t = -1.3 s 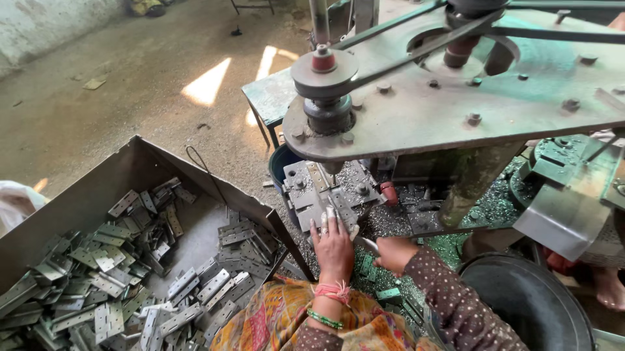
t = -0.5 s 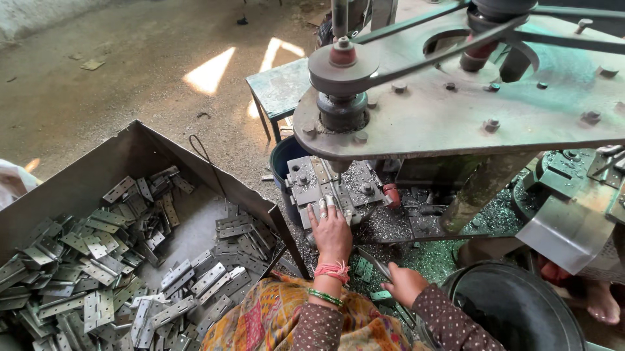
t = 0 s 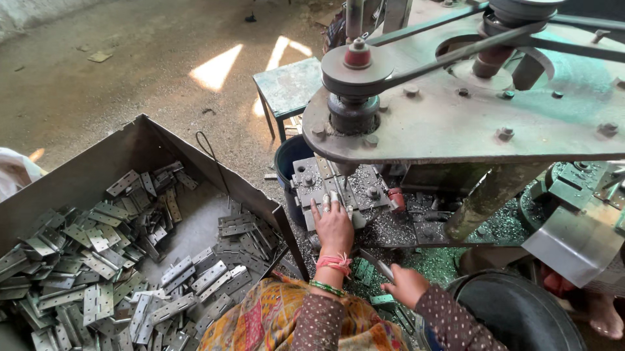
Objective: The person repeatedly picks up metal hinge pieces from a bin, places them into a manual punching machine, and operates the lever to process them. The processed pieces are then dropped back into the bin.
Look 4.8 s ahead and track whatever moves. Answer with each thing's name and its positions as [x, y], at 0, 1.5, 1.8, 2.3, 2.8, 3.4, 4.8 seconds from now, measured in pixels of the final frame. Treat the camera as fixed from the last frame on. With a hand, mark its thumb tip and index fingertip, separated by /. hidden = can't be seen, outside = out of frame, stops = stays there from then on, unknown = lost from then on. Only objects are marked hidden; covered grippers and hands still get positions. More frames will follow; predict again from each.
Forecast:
steel hinge: [338, 193] [336, 187] [352, 218] [328, 202] [344, 207] [342, 199] [328, 174]
left hand: [345, 212]/[340, 206] [343, 215]/[341, 210] [352, 242]/[351, 230] [352, 214]/[350, 198] [349, 231]/[337, 212] [349, 216]/[340, 207] [336, 203]/[334, 198]
right hand: [386, 290]/[397, 283] [388, 267]/[395, 261] [391, 254]/[401, 243] [389, 256]/[399, 245] [388, 257]/[396, 248] [385, 297]/[393, 285] [381, 286]/[393, 281]

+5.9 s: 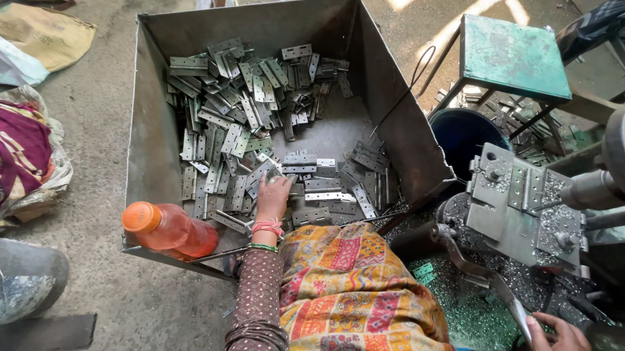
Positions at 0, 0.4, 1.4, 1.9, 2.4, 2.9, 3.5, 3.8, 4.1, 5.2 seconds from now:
metal machine lever: [510, 300] [510, 299] [514, 302] [474, 311] [479, 314] [478, 315] [477, 312] [509, 303] [525, 309] [515, 308]
steel hinge: [526, 188] [526, 188] [526, 188] [527, 177] [529, 168] hidden hidden hidden hidden hidden
steel hinge: [285, 187] [292, 186] [522, 238] [518, 217] [523, 208] [527, 198] [531, 184] [536, 229] [550, 268] [553, 238]
left hand: [284, 187]/[291, 177] [300, 194]/[304, 189] [510, 268]/[515, 240] [510, 244]/[514, 221] [514, 233]/[513, 213] [515, 226]/[509, 211] [521, 219]/[513, 208] [525, 261]/[515, 245] [524, 280]/[532, 270] [541, 256]/[533, 231]
right hand: [527, 314]/[538, 312] [524, 314]/[531, 309] [519, 316]/[527, 311] [463, 324]/[481, 322] [470, 324]/[482, 328] [471, 324]/[480, 329] [468, 323]/[479, 326] [513, 317]/[527, 316] [529, 323]/[549, 320] [517, 322]/[536, 320]

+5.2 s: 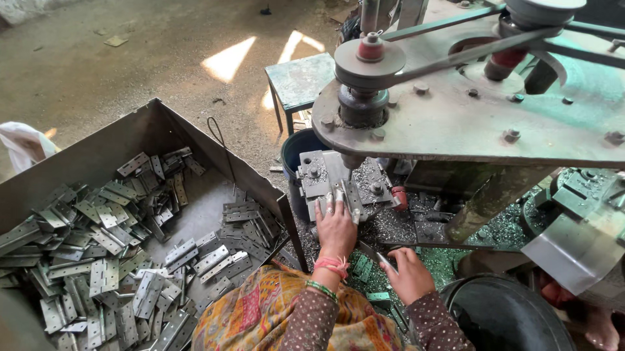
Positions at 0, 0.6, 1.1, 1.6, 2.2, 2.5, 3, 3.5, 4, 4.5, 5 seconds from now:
metal machine lever: [379, 257] [379, 258] [379, 258] [391, 271] [377, 260] [379, 262] [378, 268] [382, 263] [387, 272] [380, 247] [378, 259]
steel hinge: [349, 198] [343, 187] [339, 178] [341, 182] [330, 183] [333, 176] [331, 176] [335, 169] stops
steel hinge: hidden hidden hidden hidden hidden hidden hidden hidden hidden [152, 326] [169, 284]
left hand: [355, 213]/[345, 199] [346, 205]/[341, 194] [349, 202]/[340, 197] [328, 236]/[322, 224] [335, 220]/[330, 203] [339, 203]/[337, 193] [340, 242]/[328, 220] [346, 197]/[339, 188] [323, 243]/[312, 225] [170, 341]/[159, 324] [197, 309]/[180, 287]
right hand: [384, 267]/[395, 256] [383, 285]/[396, 278] [381, 282]/[395, 272] [388, 284]/[401, 272] [374, 279]/[386, 261] [376, 282]/[388, 267] [377, 288]/[392, 275] [380, 284]/[392, 279] [381, 284]/[394, 279] [387, 257]/[399, 248] [377, 268]/[387, 258]

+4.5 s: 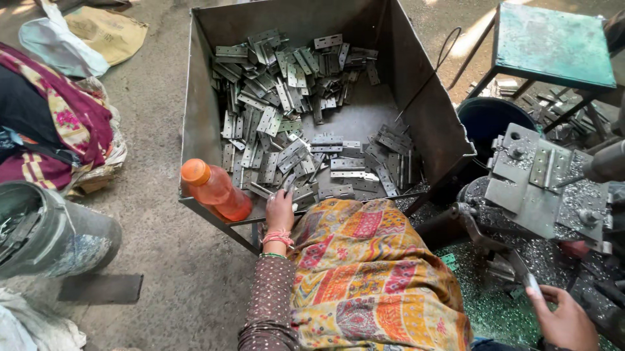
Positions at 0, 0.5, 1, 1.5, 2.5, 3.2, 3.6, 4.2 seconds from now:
metal machine lever: [522, 273] [522, 284] [524, 287] [508, 289] [506, 287] [489, 296] [525, 284] [526, 286]
steel hinge: [550, 168] [550, 168] [550, 168] [557, 157] [560, 142] hidden hidden hidden
steel hinge: [287, 184] [320, 164] [536, 211] [536, 199] [544, 177] [547, 165] [536, 210] [555, 198]
left hand: [292, 203]/[292, 186] [329, 198]/[328, 172] [549, 252]/[533, 216] [529, 222]/[532, 203] [536, 203]/[532, 193] [537, 196]/[533, 188] [535, 248]/[519, 236] [565, 220]/[572, 212]
right hand: [527, 289]/[545, 291] [515, 291]/[531, 291] [514, 292]/[529, 295] [495, 299]/[511, 302] [494, 302]/[510, 311] [482, 307]/[492, 316] [512, 291]/[531, 298] [514, 294]/[529, 306]

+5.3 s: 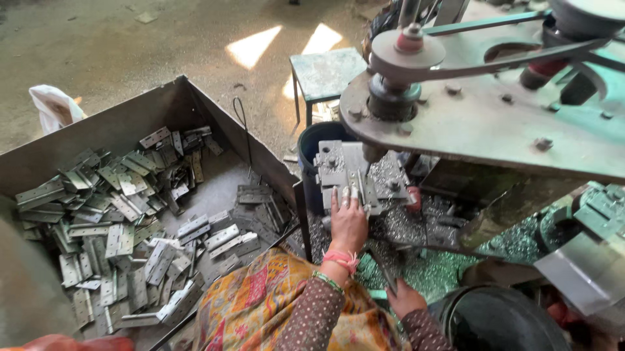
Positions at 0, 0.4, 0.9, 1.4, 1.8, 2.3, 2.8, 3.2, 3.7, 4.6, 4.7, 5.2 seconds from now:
metal machine lever: [388, 276] [390, 273] [388, 276] [390, 274] [399, 260] [406, 254] [397, 253] [392, 253] [390, 252] [390, 268] stops
steel hinge: [359, 189] [361, 178] [355, 170] [355, 160] [356, 159] [356, 159] [356, 159] [356, 159] [356, 159] [353, 149] [352, 151] [352, 145]
steel hinge: [222, 237] [222, 237] [222, 237] [222, 237] [222, 237] [221, 237] [232, 233] [327, 183] [363, 195] [360, 183] [359, 185] [359, 176]
left hand: [364, 212]/[356, 198] [363, 197]/[356, 187] [357, 197]/[353, 191] [356, 189]/[353, 184] [292, 236]/[287, 222] [231, 249]/[218, 234] [230, 246]/[230, 231] [342, 200]/[343, 178] [368, 219]/[358, 205] [359, 205]/[355, 188] [364, 205]/[355, 190] [363, 195]/[355, 183]
right hand: [386, 287]/[396, 285] [387, 283]/[397, 283] [385, 287]/[396, 286] [386, 284]/[394, 283] [393, 274]/[408, 269] [393, 271]/[411, 263] [393, 269]/[410, 266] [388, 270]/[404, 269] [384, 268]/[404, 265] [386, 278]/[398, 277] stops

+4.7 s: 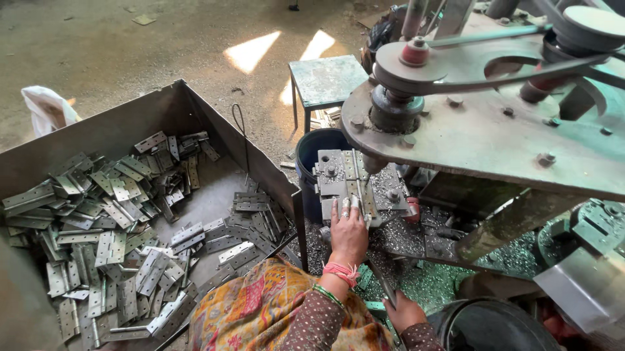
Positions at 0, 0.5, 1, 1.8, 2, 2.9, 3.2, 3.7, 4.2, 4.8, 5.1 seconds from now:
metal machine lever: [387, 290] [387, 287] [389, 290] [391, 268] [390, 264] [393, 263] [390, 262] [390, 289] [391, 284] [391, 277] [389, 289]
steel hinge: [360, 199] [360, 189] [358, 182] [357, 172] [371, 221] [350, 203] [370, 205] [364, 200] [360, 187] [360, 184] [358, 179]
left hand: [366, 219]/[356, 204] [364, 209]/[357, 196] [363, 204]/[355, 195] [364, 205]/[357, 203] [372, 243]/[367, 231] [358, 217]/[334, 199] [374, 221]/[365, 201] [363, 216]/[359, 198] [361, 211]/[358, 199] [360, 205]/[356, 196] [359, 206]/[355, 195]
right hand: [384, 301]/[396, 297] [385, 299]/[396, 295] [385, 302]/[395, 299] [391, 280]/[402, 278] [400, 264]/[412, 255] [403, 269]/[412, 260] [401, 269]/[411, 260] [384, 302]/[397, 294] [386, 297]/[400, 296] [387, 291]/[404, 292] [386, 300]/[396, 300]

